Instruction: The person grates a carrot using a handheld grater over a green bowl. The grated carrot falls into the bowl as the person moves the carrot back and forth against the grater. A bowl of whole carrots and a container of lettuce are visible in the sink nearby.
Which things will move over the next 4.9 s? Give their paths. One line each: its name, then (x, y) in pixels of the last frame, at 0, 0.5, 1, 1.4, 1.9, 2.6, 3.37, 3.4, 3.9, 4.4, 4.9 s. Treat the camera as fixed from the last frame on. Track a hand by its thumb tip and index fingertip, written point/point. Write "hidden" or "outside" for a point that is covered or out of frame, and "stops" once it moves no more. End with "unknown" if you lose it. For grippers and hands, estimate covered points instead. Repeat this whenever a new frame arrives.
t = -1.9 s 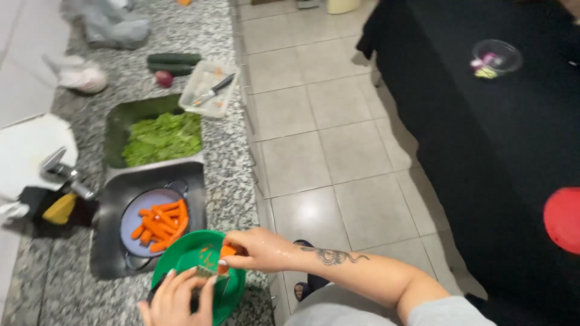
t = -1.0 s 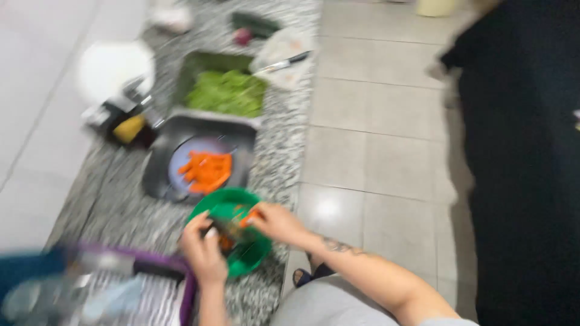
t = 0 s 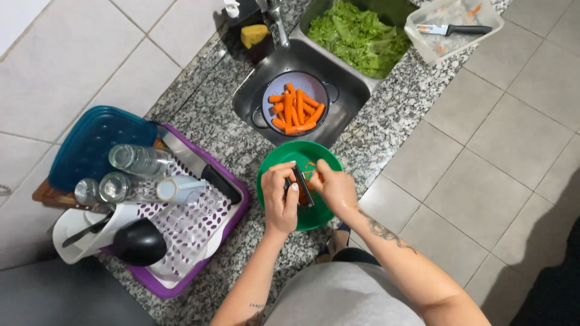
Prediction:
metal box grater with black handle: (299, 187) (298, 193) (277, 208) (277, 209) stops
peeled carrot: (313, 184) (314, 182) (299, 193) (307, 185) (301, 193) (298, 191) (302, 185) (303, 186) (301, 189) (293, 196) (302, 187)
left hand: (294, 183)/(293, 183) (320, 209)/(294, 185) (299, 225)/(260, 212) (295, 228)/(258, 219) (300, 230)/(263, 219) (296, 232)/(259, 222) (298, 231)/(261, 222) (299, 231)/(262, 222) (298, 231)/(260, 221) (296, 231)/(259, 217) (298, 233)/(262, 217)
right hand: (313, 174)/(322, 177) (314, 169)/(323, 174) (296, 184)/(305, 185) (307, 176)/(316, 178) (301, 183)/(308, 185) (296, 180)/(304, 182) (301, 181)/(309, 181) (304, 180)/(311, 180) (299, 180)/(306, 180) (294, 185)/(304, 189) (302, 177)/(308, 175)

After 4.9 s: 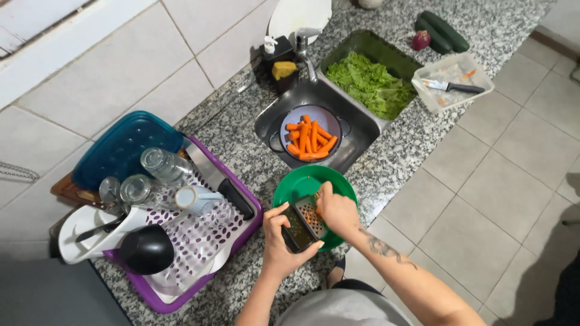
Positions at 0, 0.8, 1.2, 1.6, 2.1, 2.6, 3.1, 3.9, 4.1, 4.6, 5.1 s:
peeled carrot: (318, 206) (314, 205) (312, 205) (309, 213) (315, 205) (320, 204) (315, 205) (315, 207) (307, 215) (307, 214) (315, 206)
right hand: (319, 196)/(325, 195) (316, 194)/(319, 193) (314, 197)/(316, 194) (308, 204)/(310, 202) (315, 206)/(316, 200) (319, 202)/(319, 199) (312, 205)/(312, 202) (311, 206)/(314, 202) (306, 211)/(308, 206) (305, 209)/(307, 206) (310, 205)/(315, 206)

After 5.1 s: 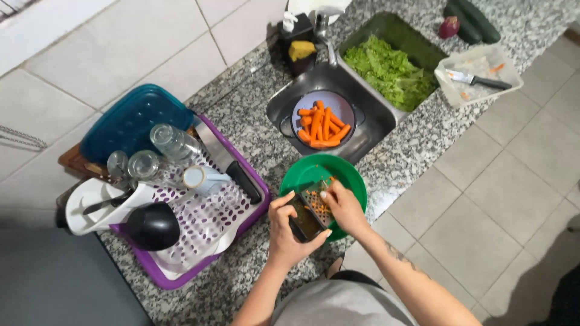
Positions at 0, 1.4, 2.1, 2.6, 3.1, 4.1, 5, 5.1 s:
peeled carrot: (324, 196) (317, 205) (323, 196) (322, 195) (316, 204) (319, 203) (335, 214) (338, 208)
right hand: (320, 194)/(324, 196) (315, 190)/(331, 208) (325, 185)/(334, 199) (321, 182)/(336, 200) (313, 188)/(330, 208) (316, 190)/(329, 206) (335, 221)/(331, 211) (337, 214)/(334, 204)

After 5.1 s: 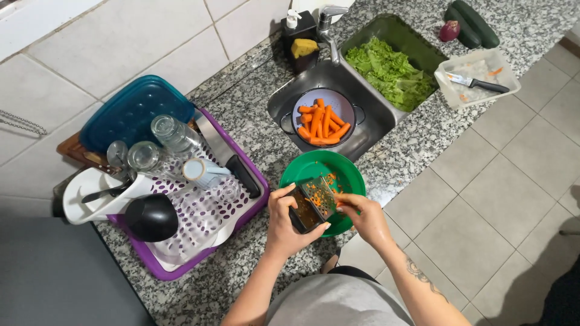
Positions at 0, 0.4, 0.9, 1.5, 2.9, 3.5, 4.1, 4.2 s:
peeled carrot: (338, 202) (326, 198) (317, 201) (324, 195) (318, 198) (324, 194) (316, 199) (323, 193)
right hand: (337, 208)/(334, 198) (322, 198)/(323, 193) (319, 198)/(320, 199) (323, 191)/(326, 193) (319, 195)/(321, 196) (324, 192)/(326, 194) (317, 196)/(321, 198) (320, 192)/(324, 194)

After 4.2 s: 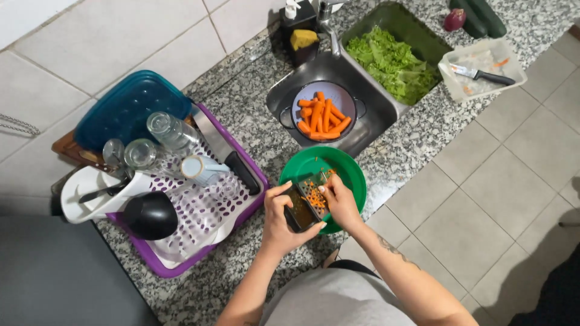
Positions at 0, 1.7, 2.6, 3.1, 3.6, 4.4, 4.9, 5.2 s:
metal box grater with black handle: (304, 203) (314, 187) (312, 200) (313, 194) (320, 197) (328, 200) (302, 210) (296, 211)
peeled carrot: (324, 136) (321, 133) (329, 195) (327, 180) (334, 186) (337, 192) (331, 196) (318, 190)
left hand: (321, 225)/(289, 210) (333, 205)/(300, 198) (329, 221)/(299, 205) (330, 218)/(303, 200) (337, 219)/(309, 201) (342, 218)/(323, 196) (318, 230)/(286, 213) (309, 231)/(279, 218)
right hand: (319, 191)/(323, 192) (311, 116)/(306, 113) (327, 195)/(335, 195) (327, 185)/(335, 187) (329, 180)/(337, 183) (333, 182)/(337, 188) (327, 191)/(334, 194) (314, 193)/(326, 198)

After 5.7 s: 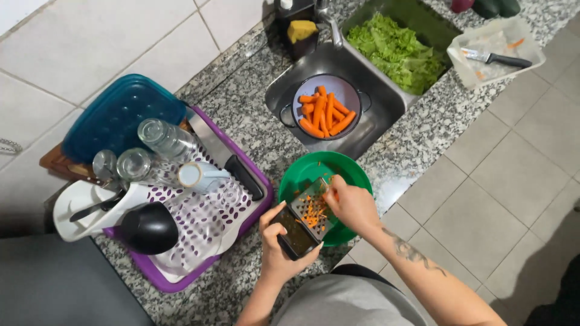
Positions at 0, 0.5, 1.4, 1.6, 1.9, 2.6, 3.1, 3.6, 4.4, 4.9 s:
metal box grater with black handle: (302, 223) (308, 219) (310, 216) (310, 219) (309, 220) (307, 217) (308, 218) (311, 216) (308, 197) (311, 196)
peeled carrot: (332, 195) (327, 208) (328, 207) (329, 204) (326, 208) (323, 198) (319, 199) (329, 191) (320, 184) (330, 180)
left hand: (321, 242)/(285, 231) (324, 239)/(292, 228) (329, 238)/(296, 228) (330, 236)/(297, 225) (329, 239)/(295, 228) (328, 236)/(295, 224) (329, 236)/(296, 223) (329, 234)/(297, 221) (328, 214)/(297, 201) (328, 214)/(298, 199)
right hand: (328, 193)/(338, 198) (326, 200)/(338, 207) (335, 191)/(346, 202) (338, 188)/(344, 198) (334, 193)/(340, 201) (328, 186)/(337, 197) (328, 184)/(337, 195) (331, 180)/(339, 191) (324, 172)/(332, 177) (329, 168)/(337, 169)

